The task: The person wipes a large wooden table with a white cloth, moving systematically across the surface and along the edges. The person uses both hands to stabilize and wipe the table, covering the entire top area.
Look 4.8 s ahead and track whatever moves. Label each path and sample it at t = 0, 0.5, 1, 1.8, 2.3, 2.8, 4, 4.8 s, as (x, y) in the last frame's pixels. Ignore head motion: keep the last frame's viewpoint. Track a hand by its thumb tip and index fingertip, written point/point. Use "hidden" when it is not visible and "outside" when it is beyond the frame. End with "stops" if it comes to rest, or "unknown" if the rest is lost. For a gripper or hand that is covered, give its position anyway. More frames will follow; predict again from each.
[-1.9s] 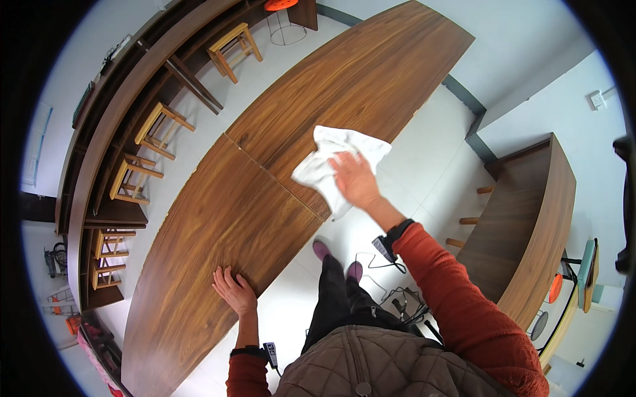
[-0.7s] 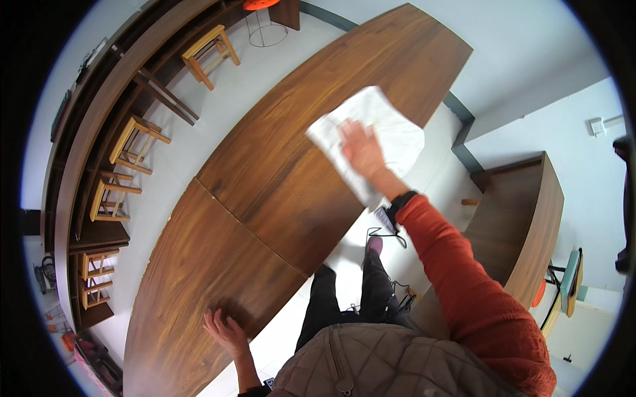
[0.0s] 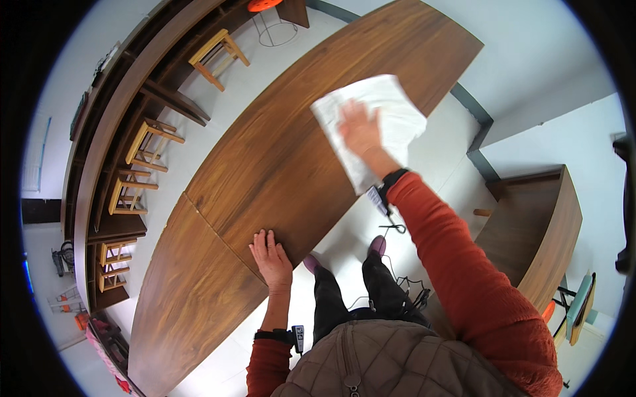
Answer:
white cloth: (369, 126) (397, 103) (365, 146) (401, 112) (409, 83) (442, 61) (443, 68) (453, 49)
left hand: (278, 246)/(270, 232) (276, 234)/(263, 226) (274, 234)/(260, 226) (272, 248)/(259, 239) (289, 217)/(276, 203) (356, 157)/(343, 147) (350, 162)/(337, 153) (384, 107)/(376, 98)
right hand: (341, 128)/(345, 111) (380, 105)/(385, 87) (356, 154)/(349, 140) (397, 119)/(391, 103) (384, 94)/(382, 77) (425, 55)/(427, 42) (437, 75)/(435, 60) (439, 44)/(435, 35)

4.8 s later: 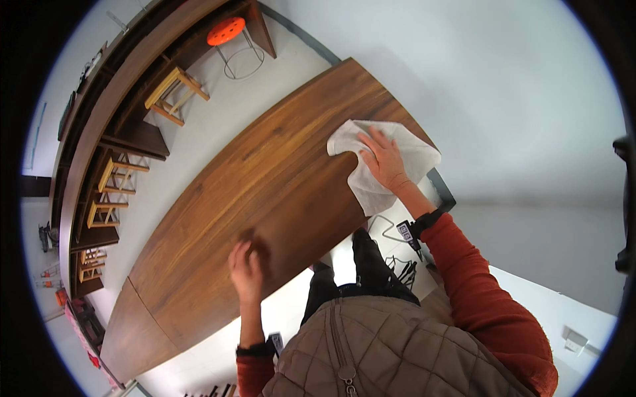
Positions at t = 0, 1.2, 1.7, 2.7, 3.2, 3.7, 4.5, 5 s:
white cloth: (384, 162) (335, 119) (330, 121) (340, 124) (337, 112) (339, 105) (348, 96) (359, 99)
left hand: (253, 255)/(247, 244) (283, 83)/(278, 73) (290, 195)/(281, 183) (313, 181)/(306, 163) unknown
right hand: (361, 154)/(364, 135) (390, 46)/(380, 41) (314, 120)/(316, 103) (327, 126)/(338, 101) (320, 120)/(320, 98) (322, 98)/(328, 74) (327, 85)/(335, 67) (349, 88)/(357, 74)

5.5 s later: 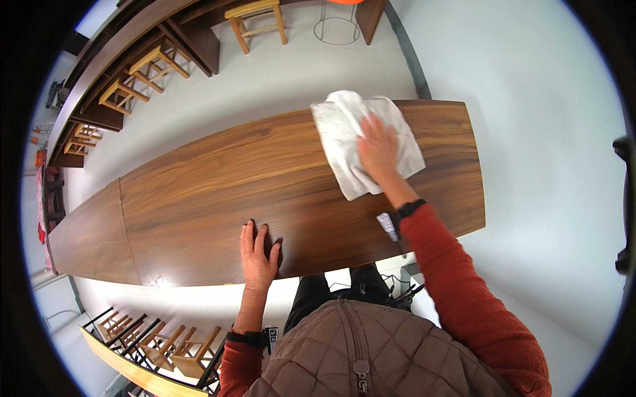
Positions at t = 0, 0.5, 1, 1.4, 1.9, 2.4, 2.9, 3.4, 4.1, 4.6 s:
white cloth: (366, 142) (354, 131) (352, 136) (284, 148) (326, 132) (347, 141) (237, 163) (244, 147) (241, 151) (217, 151)
left hand: (276, 245)/(264, 227) (237, 238)/(227, 225) (239, 239)/(229, 225) (238, 239)/(228, 225) (195, 249)/(190, 238) (181, 249)/(173, 237) (182, 250)/(173, 239) (183, 252)/(175, 240) (184, 250)/(175, 238) (156, 253)/(150, 243)
right hand: (360, 139)/(366, 120) (338, 114)/(346, 96) (345, 118)/(356, 101) (265, 139)/(273, 117) (303, 108)/(314, 94) (345, 131)/(357, 119) (213, 158)/(222, 134) (226, 149)/(231, 126) (219, 145)/(230, 125) (212, 156)/(211, 136)

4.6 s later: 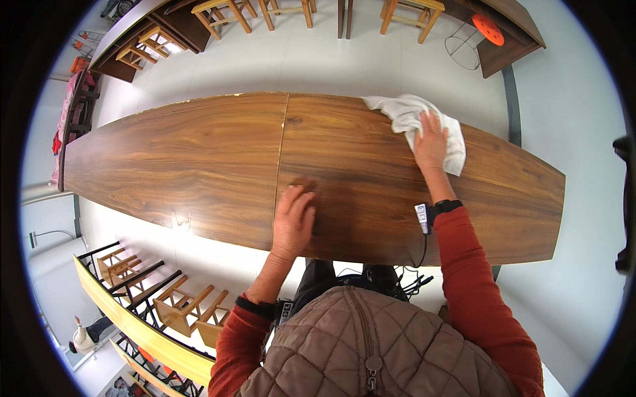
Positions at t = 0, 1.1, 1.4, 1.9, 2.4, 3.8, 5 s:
white cloth: (424, 130) (323, 120) (325, 123) (278, 151) (280, 117) (234, 114) (204, 121)
right hand: (415, 131)/(423, 112) (294, 121)/(306, 100) (314, 154)/(322, 122) (257, 178)/(259, 153) (256, 115)/(266, 95) (217, 126)/(221, 113) (200, 127)/(189, 109)

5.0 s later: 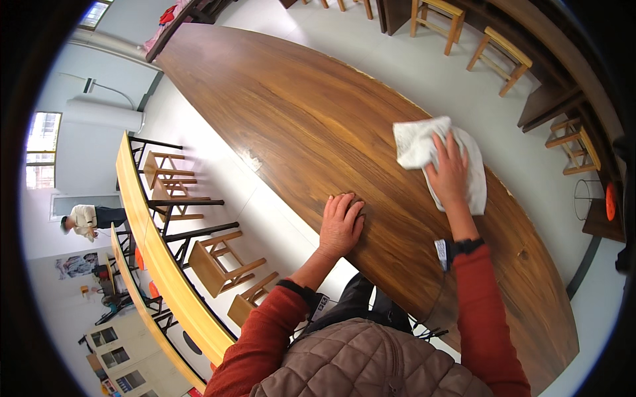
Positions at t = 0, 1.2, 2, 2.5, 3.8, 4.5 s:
white cloth: (443, 162) (502, 203) (502, 232) (396, 120) (387, 115) (406, 126)
left hand: (360, 218)/(361, 203) (314, 186)/(318, 179) (297, 155)/(295, 142) (296, 157)/(295, 143) (300, 162)/(298, 146) (253, 136)/(258, 135)
right hand: (430, 161)/(436, 135) (496, 197)/(511, 192) (498, 202)/(515, 203) (370, 119)/(379, 102) (372, 102)/(381, 90) (393, 104)/(412, 99)

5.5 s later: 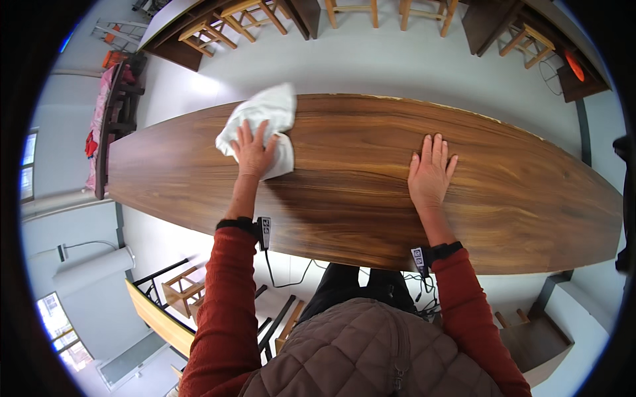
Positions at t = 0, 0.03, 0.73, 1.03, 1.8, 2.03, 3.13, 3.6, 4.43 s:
white cloth: (259, 132) (251, 133) (246, 122) (324, 123) (286, 138) (230, 130) (208, 135) (217, 126) (210, 134)
left hand: (291, 137)/(285, 120) (276, 134)/(269, 120) (264, 113)/(260, 98) (326, 138)/(327, 118) (300, 155)/(294, 133) (245, 129)/(238, 115) (211, 143)/(210, 129) (227, 116)/(224, 101) (218, 139)/(217, 124)
right hand: (417, 155)/(430, 136) (417, 155)/(430, 136) (435, 159)/(444, 140) (437, 158)/(446, 139) (435, 158)/(444, 139) (436, 159)/(445, 141) (302, 167)/(309, 141) (310, 165)/(315, 139) (308, 163)/(313, 138)

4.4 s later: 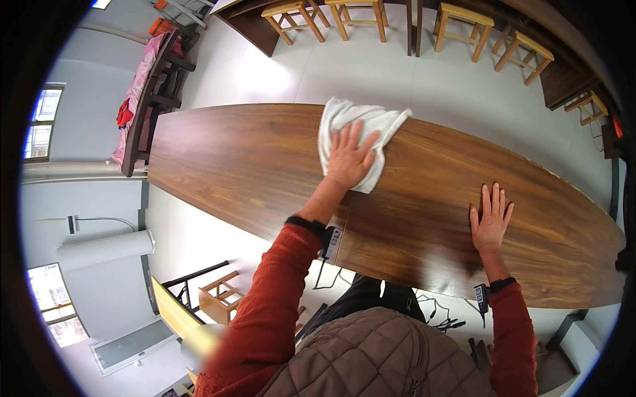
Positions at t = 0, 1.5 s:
white cloth: (358, 141) (302, 133)
left hand: (369, 150)/(371, 131) (307, 146)/(309, 127)
right hand: (475, 207)/(486, 185) (374, 187)/(384, 163)

